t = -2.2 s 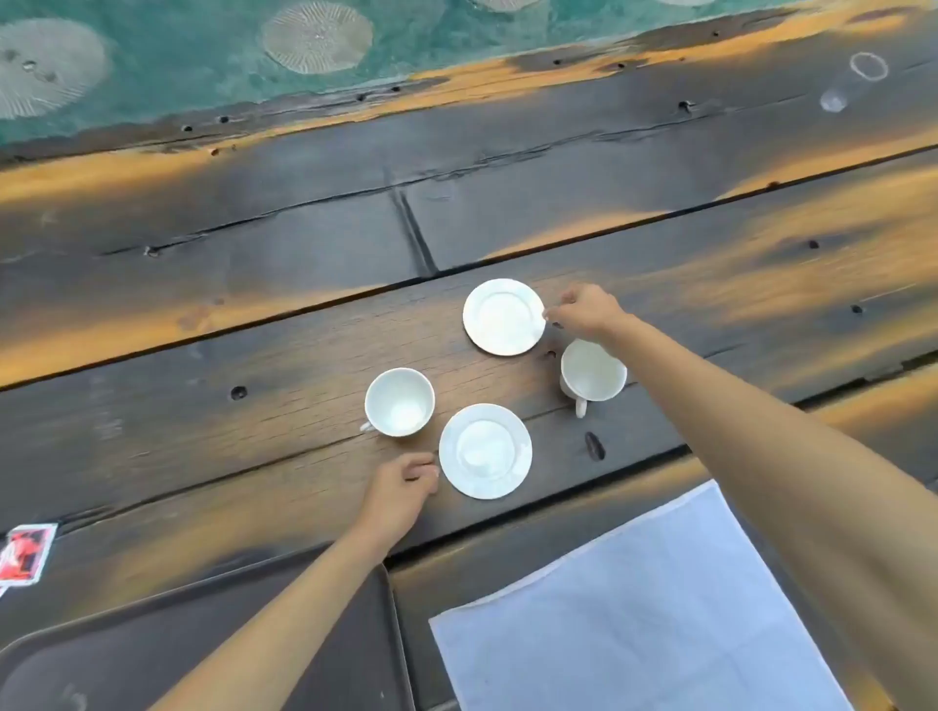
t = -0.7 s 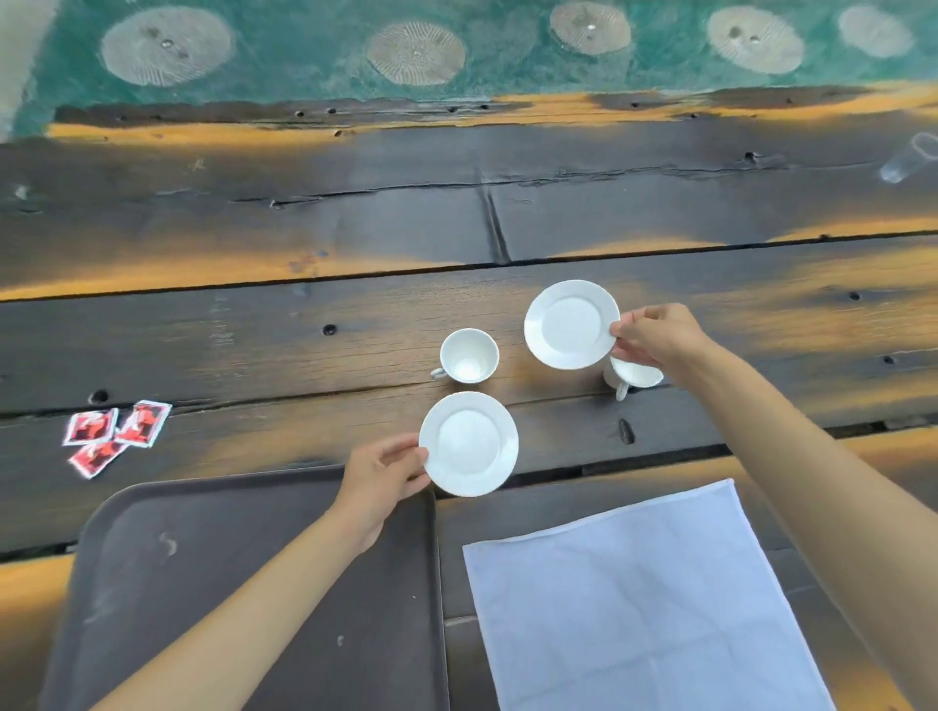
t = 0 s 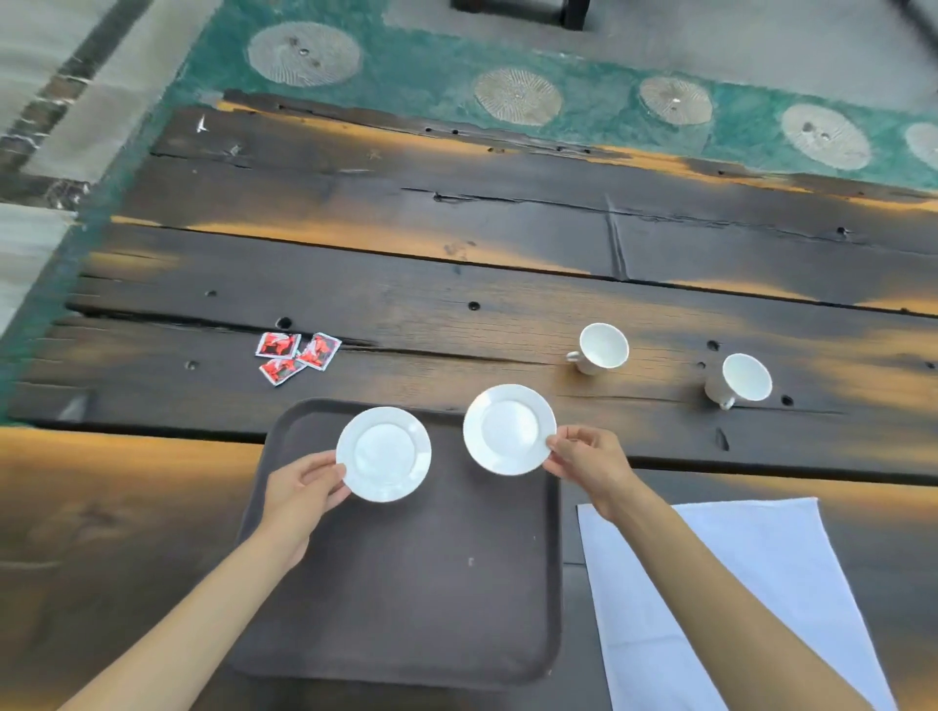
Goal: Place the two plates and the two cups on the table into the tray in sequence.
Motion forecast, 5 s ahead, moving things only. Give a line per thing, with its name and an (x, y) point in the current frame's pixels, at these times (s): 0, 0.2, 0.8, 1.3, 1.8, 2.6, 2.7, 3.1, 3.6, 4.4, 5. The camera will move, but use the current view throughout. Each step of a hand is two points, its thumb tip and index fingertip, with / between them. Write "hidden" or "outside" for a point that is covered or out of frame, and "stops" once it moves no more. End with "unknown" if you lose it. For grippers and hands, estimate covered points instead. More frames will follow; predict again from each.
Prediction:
white saucer: (384, 454) (346, 465) (332, 470) (325, 467) stops
white saucer: (510, 430) (455, 445) (425, 460) stops
wide white cup: (601, 349) (601, 349) (601, 349) (601, 349) (601, 349) (601, 349) (601, 349) (601, 347) (604, 349) (437, 396) (321, 450)
tall white cup: (740, 380) (740, 380) (740, 380) (740, 380) (740, 380) (740, 380) (740, 380) (743, 380) (735, 383) (618, 391) (457, 436)
left hand: (340, 470)/(342, 456) (300, 484)/(301, 471) (282, 485)/(284, 472) (268, 483)/(258, 494) (327, 442)/(334, 424) (568, 348)/(571, 349) (572, 347)/(572, 347) (574, 353)/(580, 365) (578, 365)/(584, 381) (420, 429)/(438, 453) (304, 487)/(324, 506)
right hand: (550, 441)/(548, 444) (494, 457)/(491, 461) (458, 475)/(458, 480) (476, 469)/(473, 468) (543, 449)/(534, 452) (744, 422)/(733, 422) (747, 417)/(737, 417) (736, 398)/(717, 399) (732, 401)/(714, 403) (619, 425)/(599, 436) (465, 471)/(448, 486)

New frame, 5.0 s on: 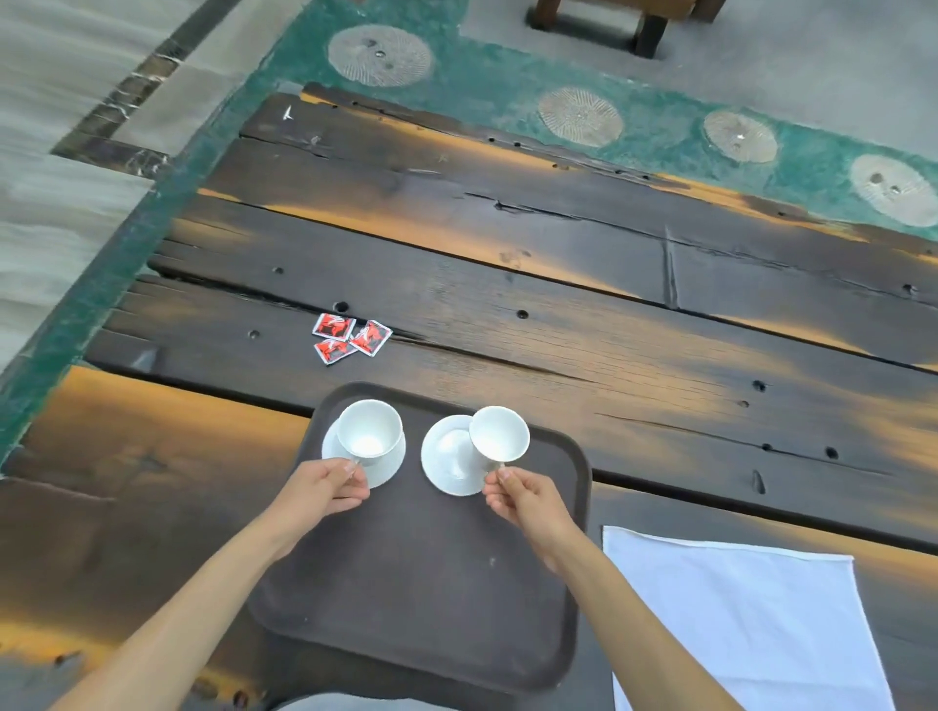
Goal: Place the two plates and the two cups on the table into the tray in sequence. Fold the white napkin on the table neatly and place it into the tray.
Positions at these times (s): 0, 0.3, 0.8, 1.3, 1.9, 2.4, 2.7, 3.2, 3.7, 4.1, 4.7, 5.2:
tall white cup: (498, 437) (474, 437) (472, 441) stops
white cloth napkin: (747, 630) (747, 630) (747, 630) (747, 630) (747, 630) (747, 630) (753, 678) (752, 674) (757, 654) (759, 535) (759, 573) (726, 574)
left hand: (348, 463)/(364, 484) (339, 469)/(355, 491) (345, 473)/(360, 491) (345, 482)/(354, 470) (371, 536)/(382, 517) (595, 571)/(608, 565) (623, 545)/(627, 523) (628, 526)/(635, 532) (644, 498)/(653, 504) (677, 411)/(680, 409) (648, 548)/(659, 547) (619, 604)/(631, 608)
right hand: (502, 471)/(484, 484) (477, 472)/(458, 482) (472, 480)/(454, 484) (474, 482)/(467, 483) (561, 534)/(553, 525) (771, 598)/(759, 588) (848, 588)/(823, 567) (845, 562)/(834, 552) (864, 546)/(862, 550) (903, 483)/(905, 482) (930, 613)/(919, 605) (892, 686)/(878, 676)

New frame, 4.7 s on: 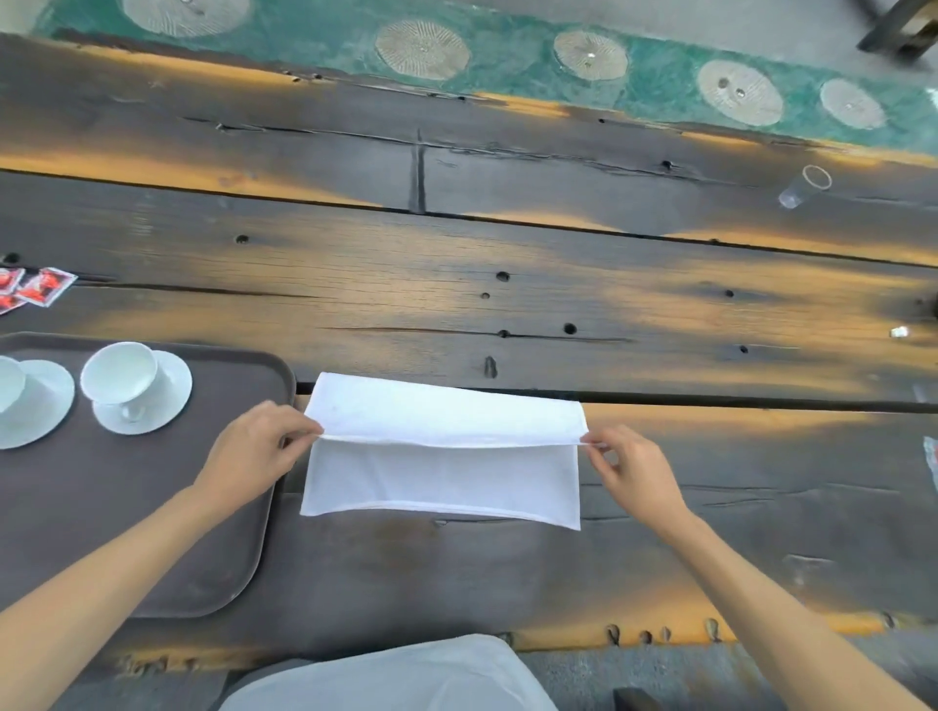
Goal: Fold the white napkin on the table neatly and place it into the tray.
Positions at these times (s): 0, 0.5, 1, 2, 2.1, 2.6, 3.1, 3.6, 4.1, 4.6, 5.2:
white cloth napkin: (446, 447) (446, 458) (448, 458) (449, 462) (449, 462) (453, 466) (455, 455) (455, 368) (426, 353) (418, 393) (421, 404)
left hand: (309, 442)/(316, 439) (304, 506)/(319, 508) (347, 483)/(349, 473) (377, 426)/(360, 390) (377, 427)/(360, 391) (520, 408)/(536, 380) (542, 383)/(545, 385) (461, 253)/(464, 253) (377, 250)/(392, 244) (355, 400)/(365, 397) (353, 469)/(363, 465)
right hand: (593, 449)/(587, 444) (583, 525)/(574, 520) (553, 492)/(548, 480) (550, 438)/(564, 409) (551, 439)/(568, 412) (552, 430)/(564, 401) (552, 439)/(552, 430) (553, 279)/(549, 280) (492, 267)/(489, 266) (474, 409)/(471, 405) (465, 466)/(462, 466)

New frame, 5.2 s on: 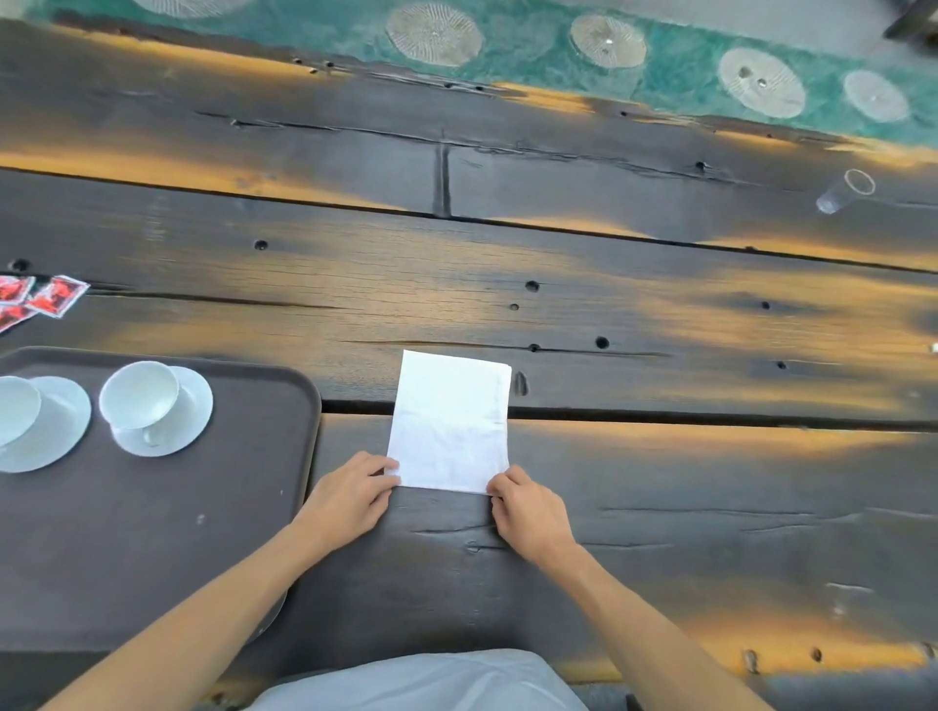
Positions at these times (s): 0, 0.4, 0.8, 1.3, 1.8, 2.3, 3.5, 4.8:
white cloth napkin: (450, 422) (450, 423) (450, 423) (450, 423) (450, 423) (449, 431) (447, 463) (446, 461)
left hand: (384, 494)/(393, 489) (421, 417)/(428, 387) (430, 395)/(425, 358) (437, 408)/(430, 369) (420, 424)/(417, 389) (418, 372)/(420, 363) (387, 504)/(400, 487) (437, 476)/(421, 428)
right hand: (499, 492)/(494, 489) (463, 427)/(473, 392) (474, 401)/(493, 367) (474, 406)/(495, 372) (482, 428)/(498, 392) (490, 388)/(490, 372) (500, 509)/(490, 495) (450, 471)/(475, 432)

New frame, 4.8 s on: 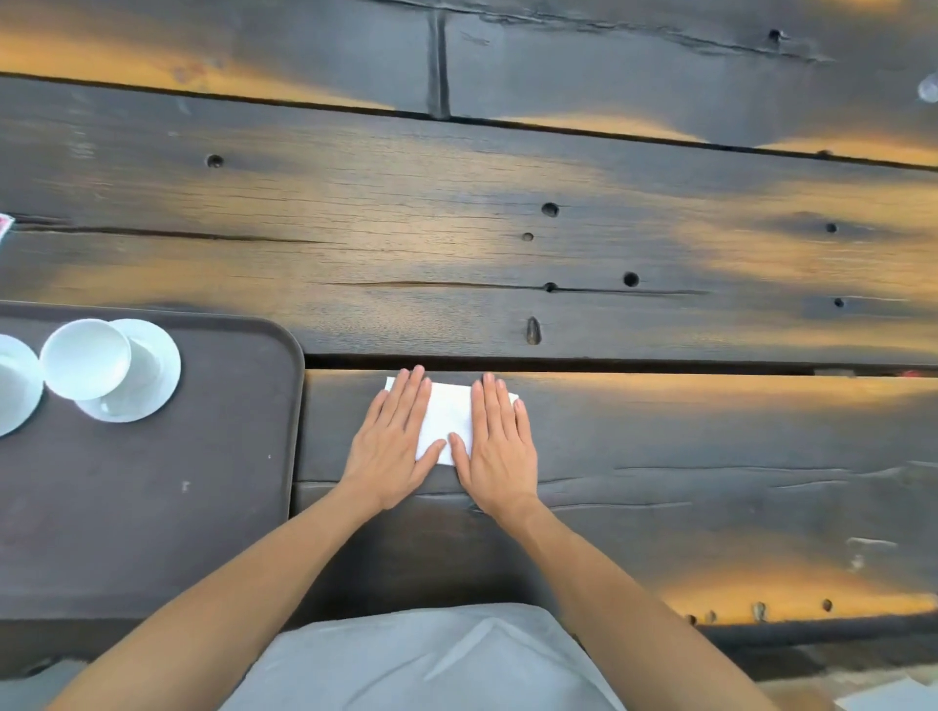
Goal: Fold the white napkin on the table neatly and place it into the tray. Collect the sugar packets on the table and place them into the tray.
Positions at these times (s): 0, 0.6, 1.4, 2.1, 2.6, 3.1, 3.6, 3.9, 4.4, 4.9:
white cloth napkin: (450, 419) (450, 419) (452, 443) (369, 488) (136, 544) outside (9, 528) stops
red sugar packets: (4, 224) (4, 224) (4, 224) (4, 224) (4, 224) (4, 224) (4, 224) (4, 224) (4, 224) outside
left hand: (439, 436)/(420, 383) (441, 442)/(420, 377) (414, 432)/(409, 421) (309, 494)/(325, 473) (28, 563)/(45, 541) outside outside outside outside outside
right hand: (453, 431)/(481, 387) (456, 431)/(487, 383) (505, 440)/(517, 414) (420, 480)/(421, 449) (180, 518)/(185, 492) (7, 532)/(18, 518) (48, 527)/(70, 511) outside outside outside/(13, 216)

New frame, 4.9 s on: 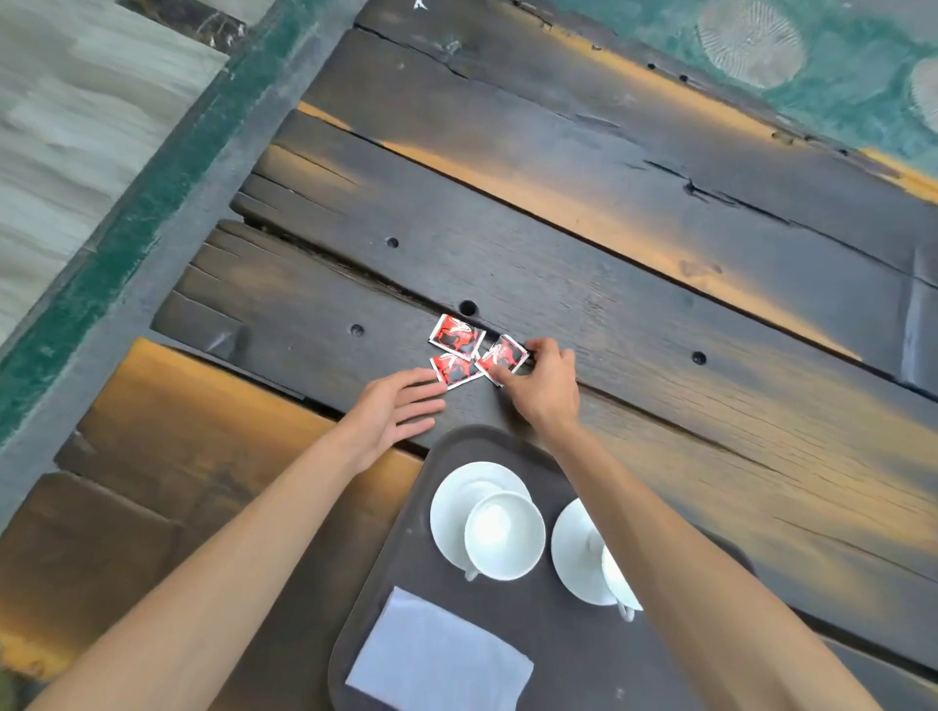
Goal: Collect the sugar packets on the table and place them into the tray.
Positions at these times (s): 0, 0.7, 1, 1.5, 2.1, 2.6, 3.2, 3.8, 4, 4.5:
red sugar packets: (475, 353) (450, 372) (432, 379) (416, 373) (418, 391) (396, 388) (411, 450) outside outside outside
left hand: (420, 372)/(439, 376) (432, 374)/(444, 365) (421, 378)/(428, 366) (400, 372)/(404, 361) (406, 395)/(413, 379) (369, 396)/(367, 378) (380, 441)/(380, 416) outside/(555, 700) outside outside
right hand: (490, 364)/(525, 351) (468, 374)/(484, 349) (452, 361)/(459, 354) (482, 330)/(472, 326) (461, 405)/(437, 409) (427, 387)/(443, 358) (430, 460)/(439, 412) outside outside outside

